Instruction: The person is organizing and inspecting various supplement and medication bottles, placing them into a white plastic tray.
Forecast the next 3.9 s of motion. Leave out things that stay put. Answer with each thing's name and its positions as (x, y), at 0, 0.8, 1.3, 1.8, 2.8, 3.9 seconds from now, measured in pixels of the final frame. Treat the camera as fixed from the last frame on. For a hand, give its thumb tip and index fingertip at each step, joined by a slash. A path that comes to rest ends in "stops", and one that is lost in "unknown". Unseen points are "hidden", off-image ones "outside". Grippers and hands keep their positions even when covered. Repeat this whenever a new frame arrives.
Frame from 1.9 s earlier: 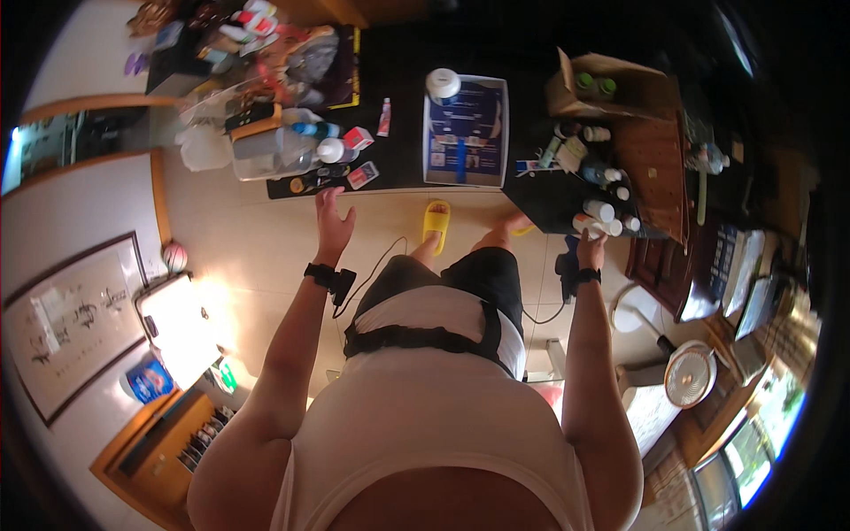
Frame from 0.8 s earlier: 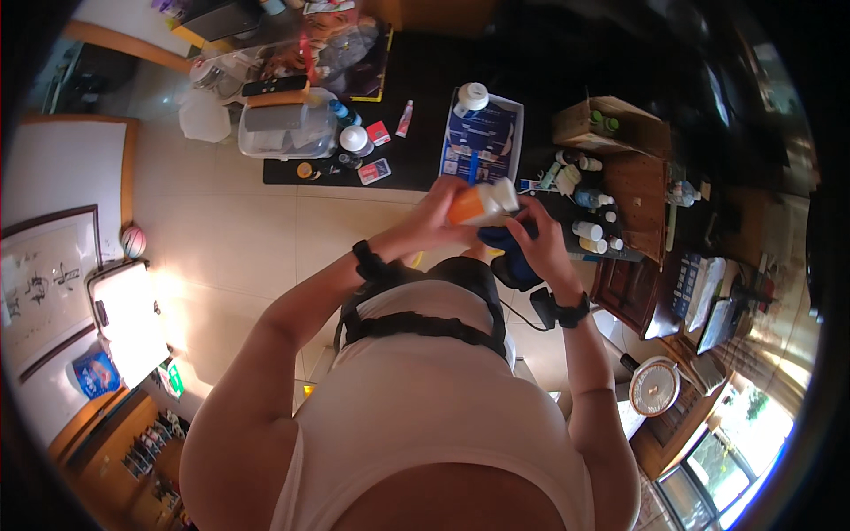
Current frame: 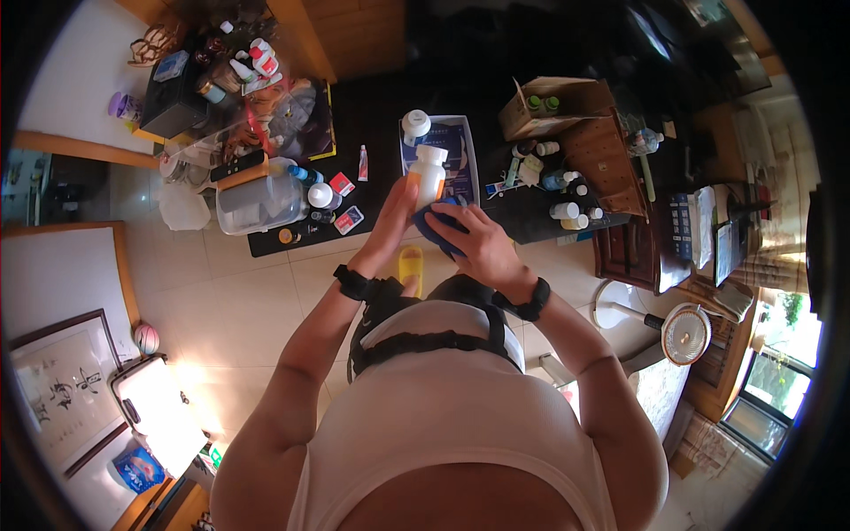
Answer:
white bottle with orange label: (426, 177) (435, 201) (450, 195) (456, 211) (441, 211) (431, 203)
blue cloth: (441, 228) (483, 231) (469, 228) (494, 217) (471, 218) (446, 245)
left hand: (409, 184)/(425, 174) (442, 211)/(443, 194) (437, 202)/(452, 196) (456, 201)/(465, 202) (431, 190)/(453, 194) (409, 183)/(440, 192)
right hand: (460, 252)/(429, 218) (494, 243)/(476, 213) (482, 248)/(459, 223) (502, 226)/(492, 193) (478, 230)/(461, 197) (458, 257)/(434, 239)

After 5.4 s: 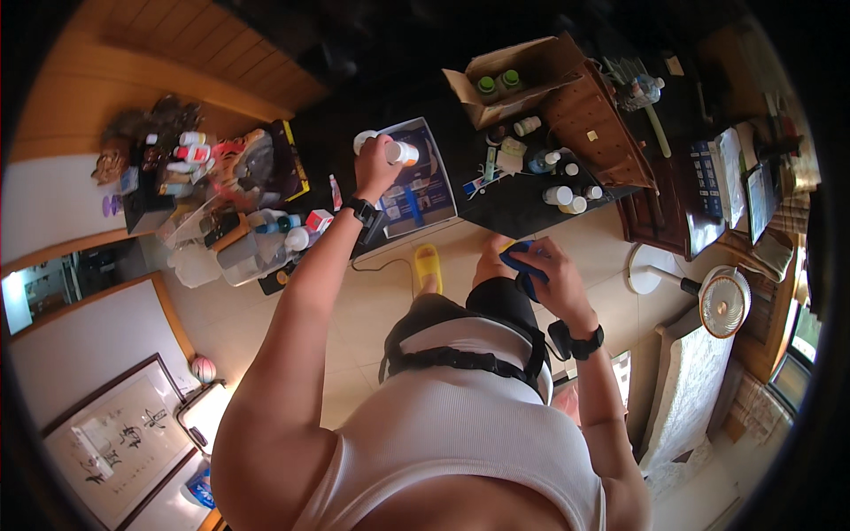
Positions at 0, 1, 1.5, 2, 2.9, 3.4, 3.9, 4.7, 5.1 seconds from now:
white bottle with blue and red label: (558, 196) (558, 196) (546, 204) (479, 274) (393, 258) (382, 217) (396, 242) (387, 249) (368, 239)
blue cloth: (523, 267) (566, 253) (547, 248) (508, 303) (448, 254) (409, 278) (412, 233) (406, 242) (405, 305)
left hand: (400, 160)/(390, 142) (394, 181)/(386, 154) (402, 228)/(401, 204) (464, 291)/(473, 236) (393, 262)/(405, 246) (359, 212)/(392, 209) (375, 220)/(407, 218) (370, 232)/(401, 228) (357, 229)/(382, 225)
right hand: (537, 276)/(516, 257) (564, 226)/(581, 199) (545, 214)/(553, 198) (502, 294)/(499, 258) (458, 257)/(446, 234) (428, 290)/(394, 273) (427, 246)/(398, 223) (419, 254)/(392, 229) (412, 304)/(384, 291)

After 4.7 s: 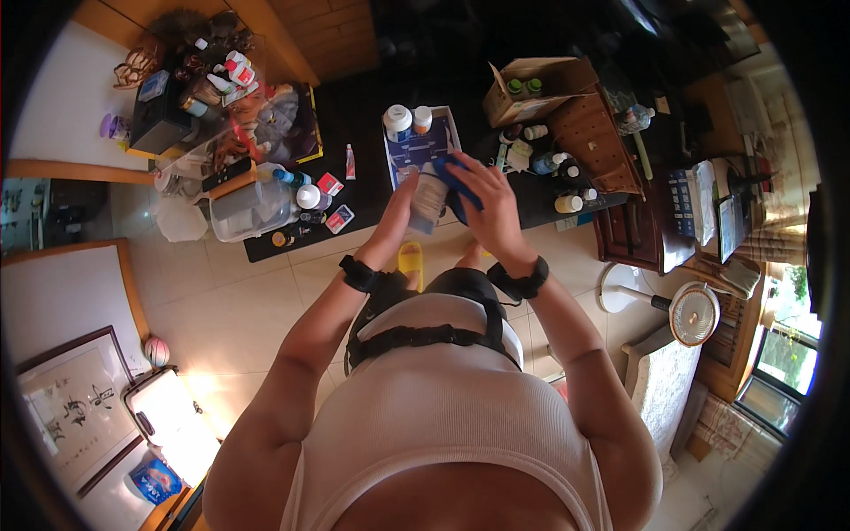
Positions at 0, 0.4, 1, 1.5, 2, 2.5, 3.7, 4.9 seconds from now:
white bottle with blue and red label: (429, 196) (410, 186) (424, 187) (436, 207) (423, 187) (445, 199) (415, 186) (427, 161)
blue cloth: (458, 185) (445, 250) (450, 209) (479, 203) (479, 244) (476, 199) (437, 234) (510, 246)
left hand: (418, 176)/(441, 182) (404, 172)/(421, 178) (400, 166)/(430, 176) (418, 178)/(442, 184) (421, 169)/(431, 172) (442, 186)/(451, 185) (395, 168)/(422, 176) (434, 151)/(426, 141)
right hand: (465, 201)/(451, 168) (450, 252)/(428, 232) (456, 220)/(444, 190) (484, 207)/(478, 178) (482, 249)/(471, 225) (479, 205)/(472, 174) (450, 246)/(425, 224) (513, 248)/(503, 226)

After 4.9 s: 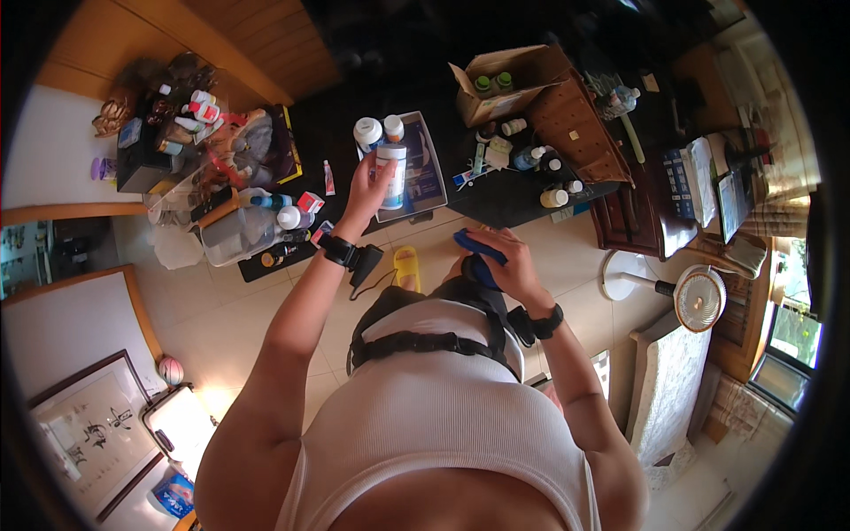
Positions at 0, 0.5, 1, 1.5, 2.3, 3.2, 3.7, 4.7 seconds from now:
white bottle with blue and red label: (390, 177) (409, 133) (401, 124) (408, 119) stops
white bottle with yellow label: (554, 198) (554, 198) (554, 198) (554, 198) (554, 198) (471, 236) (452, 224) (401, 215)
blue cloth: (481, 255) (529, 250) (553, 237) (552, 258) (532, 249) (495, 257) (473, 257) (479, 262)
left hand: (397, 165)/(391, 154) (412, 139)/(400, 122) (398, 135)/(394, 114) (403, 178)/(394, 150) (403, 217)/(398, 188) (457, 240)/(464, 197) (443, 243)/(444, 205) (413, 223)/(403, 206)
right hand: (485, 256)/(471, 236) (534, 255)/(526, 231) (559, 244)/(552, 221) (551, 223)/(568, 218) (527, 216)/(554, 201) (496, 248)/(491, 226) (464, 234)/(469, 208) (470, 259)/(469, 234)

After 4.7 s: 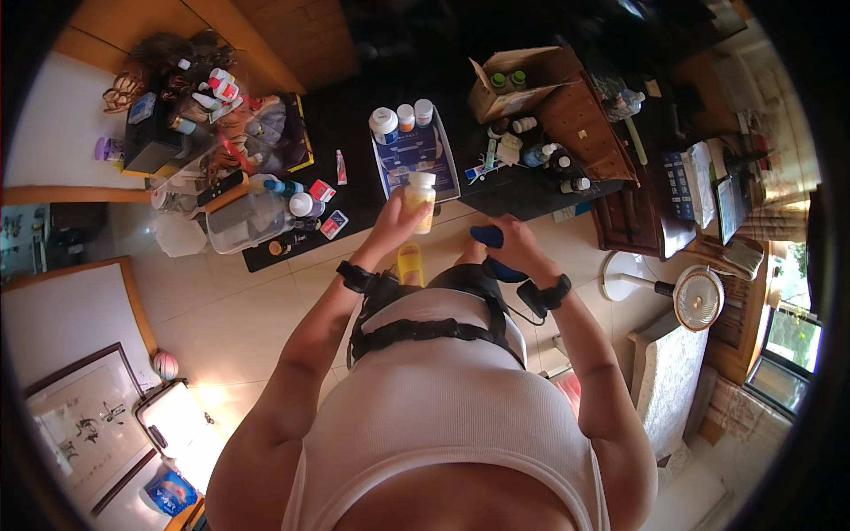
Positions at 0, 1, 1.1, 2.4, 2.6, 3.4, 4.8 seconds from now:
white bottle with yellow label: (418, 202) (426, 185) (428, 186) (414, 185) (424, 193) stops
blue cloth: (494, 250) (465, 233) (468, 229) (462, 230) (474, 206) (471, 226) (447, 187)
left hand: (432, 209)/(421, 192) (420, 178)/(436, 179) (422, 179)/(436, 179) (423, 177)/(422, 175) (418, 178)/(430, 179) (419, 177)/(422, 167) (416, 178)/(426, 169)
right hand: (485, 247)/(485, 222) (469, 233)/(451, 210) (472, 231)/(455, 208) (467, 236)/(452, 216) (477, 204)/(471, 178) (476, 225)/(467, 199) (453, 194)/(445, 166)

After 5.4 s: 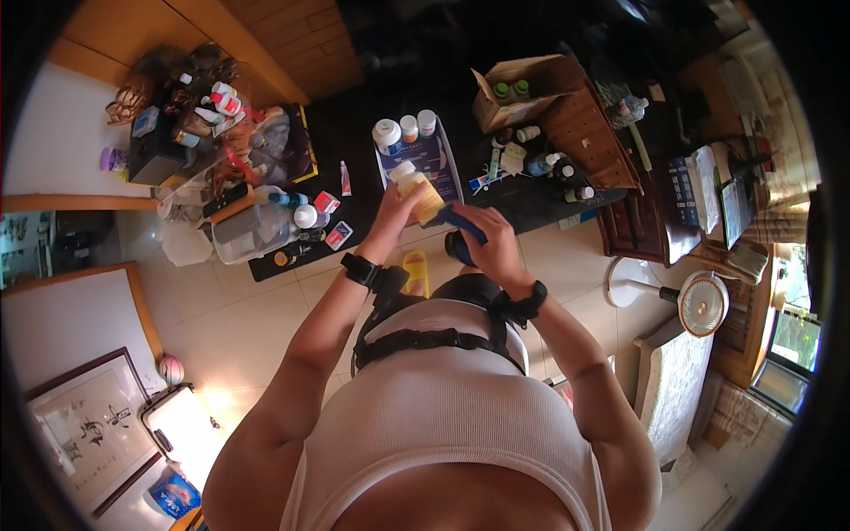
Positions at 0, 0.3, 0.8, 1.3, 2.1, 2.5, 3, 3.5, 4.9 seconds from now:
white bottle with yellow label: (417, 191) (430, 203) (410, 190) (389, 174) (387, 159) stops
dark bottle with white cap: (579, 194) (579, 194) (579, 194) (579, 194) (579, 194) (574, 199) (575, 208) (541, 233) (404, 183)
blue cloth: (462, 232) (463, 191) (452, 246) (523, 246) (580, 253) (575, 241) (584, 240) (564, 261) (482, 211)
left hand: (423, 184)/(421, 179) (423, 182)/(437, 186) (396, 170)/(411, 169) (395, 173)/(380, 163) (380, 180)/(357, 168) (405, 199)/(397, 179) (486, 205)/(489, 183) (519, 251)/(534, 214) (414, 187)/(415, 178)
right hand: (467, 231)/(459, 208) (470, 195)/(460, 168) (460, 247)/(440, 230) (526, 251)/(516, 233) (576, 226)/(587, 212) (574, 204)/(582, 196) (580, 221)/(585, 207) (557, 252)/(557, 219) (484, 210)/(471, 189)

